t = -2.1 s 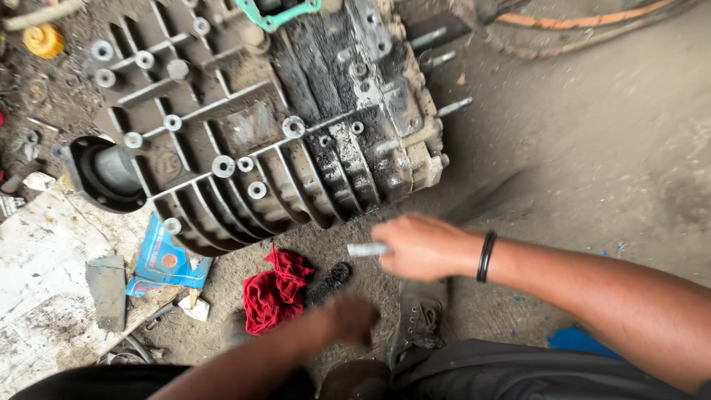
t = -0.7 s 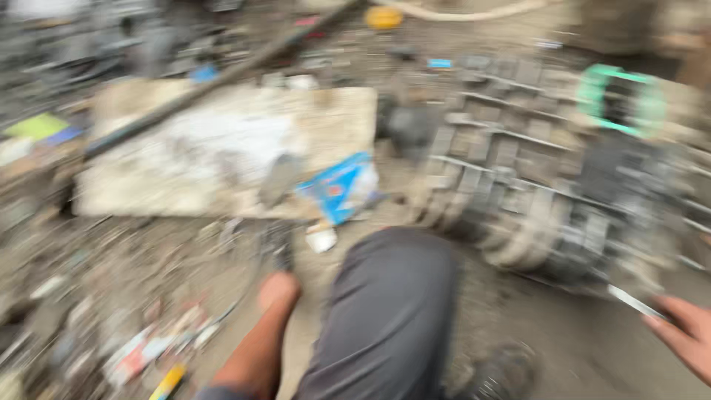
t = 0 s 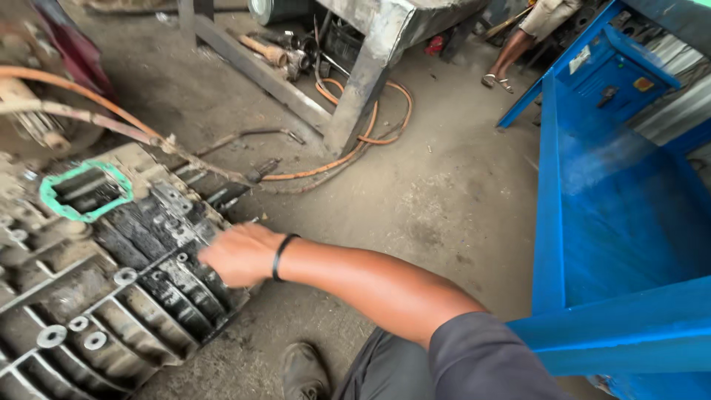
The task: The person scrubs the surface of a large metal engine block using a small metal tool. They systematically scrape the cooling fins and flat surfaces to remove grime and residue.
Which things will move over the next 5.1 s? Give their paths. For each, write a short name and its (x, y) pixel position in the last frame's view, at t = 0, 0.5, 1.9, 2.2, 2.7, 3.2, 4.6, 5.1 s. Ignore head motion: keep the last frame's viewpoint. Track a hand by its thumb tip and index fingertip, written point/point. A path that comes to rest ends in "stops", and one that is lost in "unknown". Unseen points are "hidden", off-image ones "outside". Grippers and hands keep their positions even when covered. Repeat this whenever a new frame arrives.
left hand: (183, 264)/(186, 256) (305, 160)/(304, 167) (342, 160)/(335, 180) (343, 160)/(335, 178) (333, 156)/(326, 177) (327, 157)/(318, 177) (329, 159)/(321, 183) (338, 158)/(323, 186)
right hand: (230, 264)/(218, 263) (352, 166)/(348, 171) (351, 165)/(351, 178) (346, 159)/(348, 173) (344, 157)/(345, 165) (340, 157)/(340, 171) (344, 161)/(346, 174) (362, 169)/(367, 170)

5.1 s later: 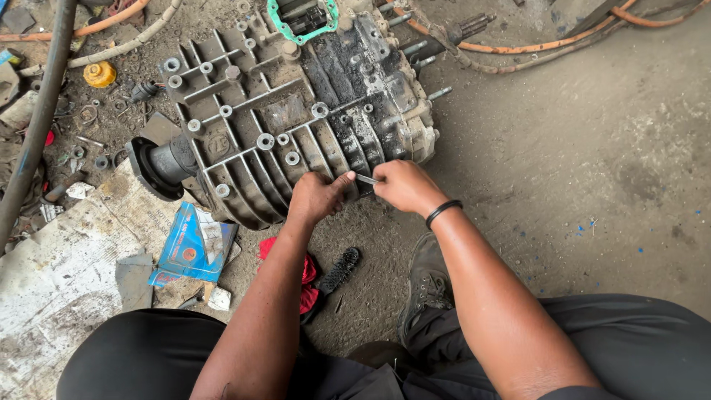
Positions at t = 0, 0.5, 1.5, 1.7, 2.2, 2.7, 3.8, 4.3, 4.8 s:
small flat metal scraper blade: (367, 179) hidden hidden (359, 175) (358, 171) hidden (358, 170) (353, 167) (354, 160)
right hand: (377, 185)/(382, 187) (375, 178)/(379, 177) (373, 173)/(377, 178) (361, 179)/(363, 183) (362, 175)/(365, 187) (358, 162)/(354, 173) (364, 178)/(370, 190) (356, 171)/(361, 186) (360, 166)/(365, 178)

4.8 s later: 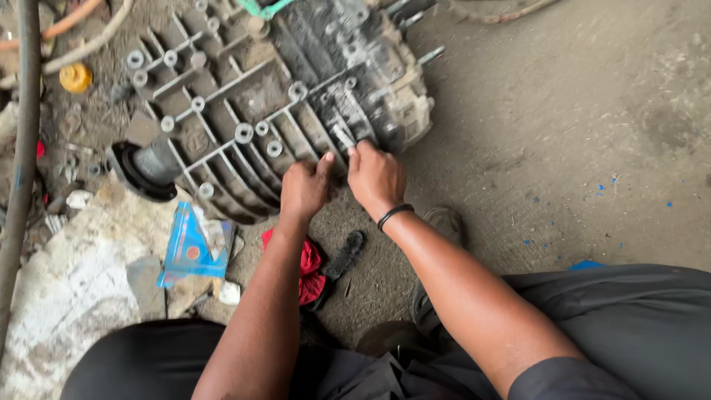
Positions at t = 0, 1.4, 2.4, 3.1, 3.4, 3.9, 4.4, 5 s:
right hand: (351, 146)/(359, 158) (355, 150)/(359, 156) (356, 153)/(362, 173) (348, 150)/(355, 174) (348, 149)/(355, 173) (349, 145)/(352, 172) (359, 133)/(360, 157) (354, 151)/(356, 167)

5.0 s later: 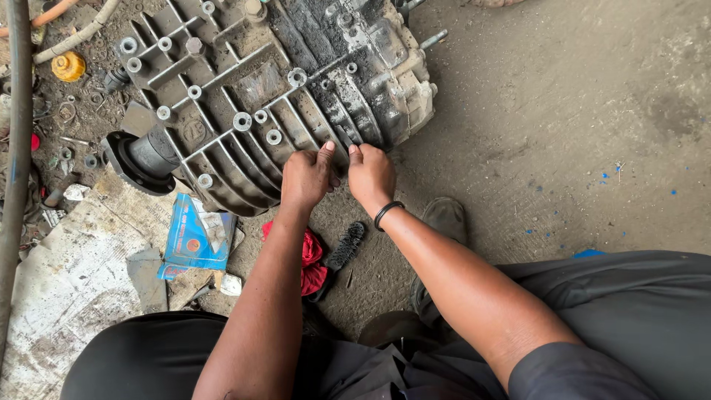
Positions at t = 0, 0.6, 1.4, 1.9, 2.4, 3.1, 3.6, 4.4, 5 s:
left hand: (332, 140)/(332, 177) (332, 141)/(334, 177) (329, 140)/(329, 179) (332, 141)/(333, 179) (330, 141)/(331, 181) (332, 143)/(333, 180) (334, 141)/(334, 178) (337, 143)/(332, 177) (358, 156)/(346, 143)
right hand: (352, 145)/(354, 161) (361, 143)/(369, 157) (346, 146)/(354, 165) (364, 141)/(373, 151) (358, 143)/(366, 160) (354, 142)/(366, 157) (362, 142)/(370, 152) (350, 148)/(353, 164) (366, 145)/(361, 150)

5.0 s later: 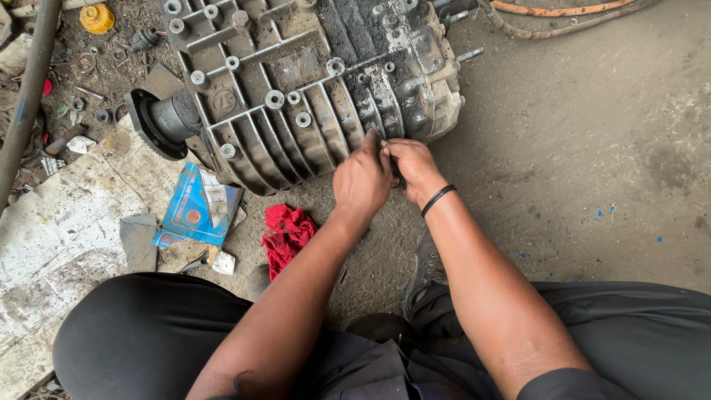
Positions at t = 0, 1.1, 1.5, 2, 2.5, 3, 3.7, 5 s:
small flat metal scraper blade: (381, 141) (377, 138) (379, 132) (374, 131) (376, 126) (378, 136) (378, 134) (374, 124)
left hand: (383, 149)/(371, 135) (389, 152)/(366, 129) (391, 151)/(371, 128) (377, 162)/(371, 136) (384, 158)/(373, 124) (391, 161)/(368, 129) (388, 160)/(371, 129) (385, 154)/(370, 121)

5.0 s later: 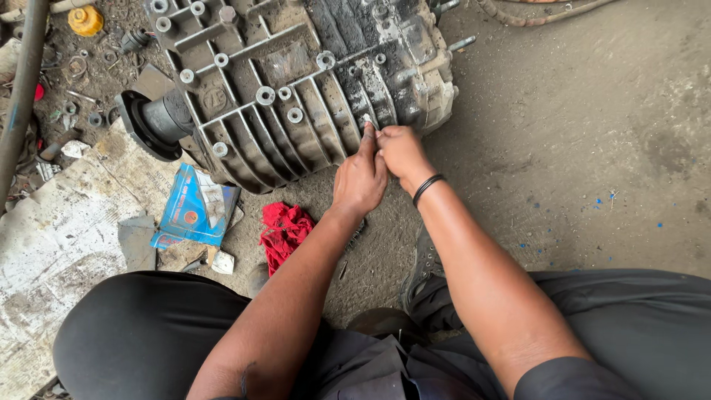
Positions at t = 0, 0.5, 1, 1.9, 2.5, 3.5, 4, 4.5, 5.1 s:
left hand: (381, 152)/(365, 120) (372, 166)/(363, 124) (355, 145)/(352, 126) (331, 130)/(322, 96) (339, 145)/(325, 96) (343, 150)/(322, 96) stops

